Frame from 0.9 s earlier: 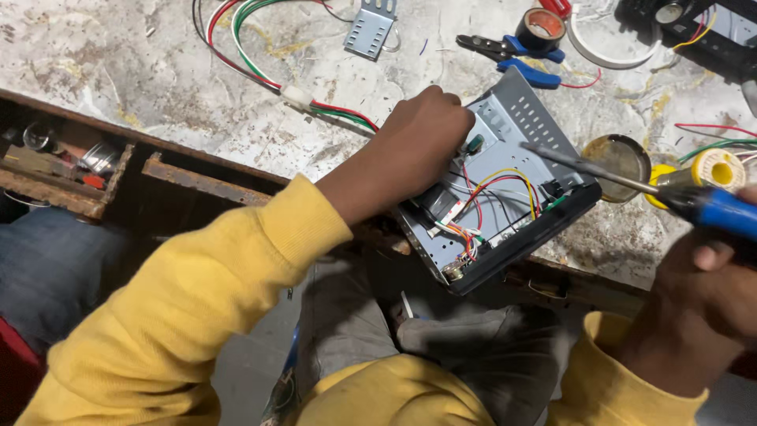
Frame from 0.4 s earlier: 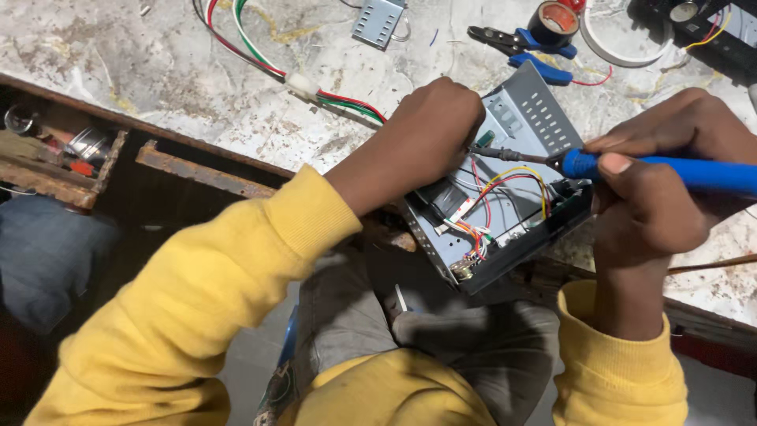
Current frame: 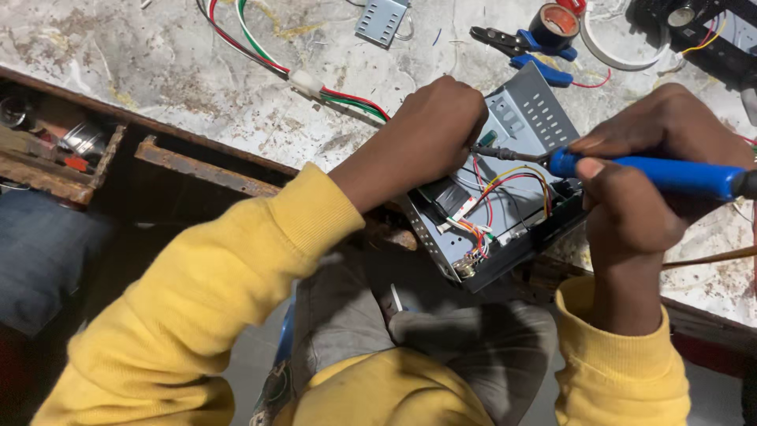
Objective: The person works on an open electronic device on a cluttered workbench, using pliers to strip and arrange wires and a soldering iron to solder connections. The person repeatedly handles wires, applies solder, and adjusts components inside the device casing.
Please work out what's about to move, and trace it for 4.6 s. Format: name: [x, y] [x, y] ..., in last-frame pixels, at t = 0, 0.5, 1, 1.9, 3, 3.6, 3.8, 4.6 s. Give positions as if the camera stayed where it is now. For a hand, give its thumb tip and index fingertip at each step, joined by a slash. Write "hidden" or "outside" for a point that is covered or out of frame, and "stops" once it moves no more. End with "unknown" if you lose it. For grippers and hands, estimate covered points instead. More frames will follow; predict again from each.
blue-handled soldering iron: hidden hidden outside outside [690, 395] stops
multicolored wire harness with white connector: [306, 83] [309, 80] [309, 78] [299, 82] [286, 79] [300, 78] [292, 95] [271, 71]
left hand: [458, 140]/[460, 134] [469, 131]/[471, 124] [472, 136]/[472, 126] [460, 69]/[479, 62] [419, 157]/[417, 122] [434, 134]/[431, 108] [440, 146]/[432, 124] [402, 130]/[403, 96]
right hand: [599, 162]/[596, 156] [657, 181]/[647, 180] outside [717, 339]/[702, 343] [623, 318]/[623, 317] [597, 338]/[602, 337] [654, 341]/[676, 343] [433, 119]/[442, 95]

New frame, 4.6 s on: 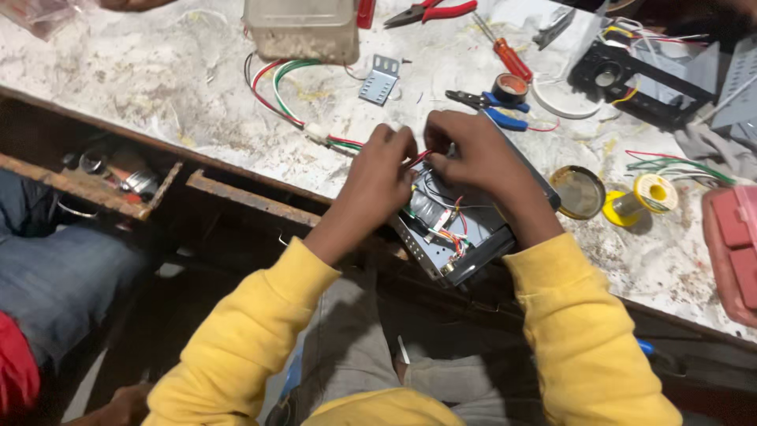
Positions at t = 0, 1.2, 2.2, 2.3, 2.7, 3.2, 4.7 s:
left hand: [410, 172]/[410, 147] [402, 155]/[400, 155] [415, 173]/[417, 168] [413, 172]/[420, 168] [410, 162]/[409, 132] [405, 181]/[408, 150] [405, 188]/[404, 183]
right hand: [432, 164]/[437, 147] [431, 159]/[458, 121] [587, 323]/[594, 330] [573, 324]/[580, 326] [438, 170]/[441, 154] [436, 160]/[435, 145] [435, 157]/[441, 147]

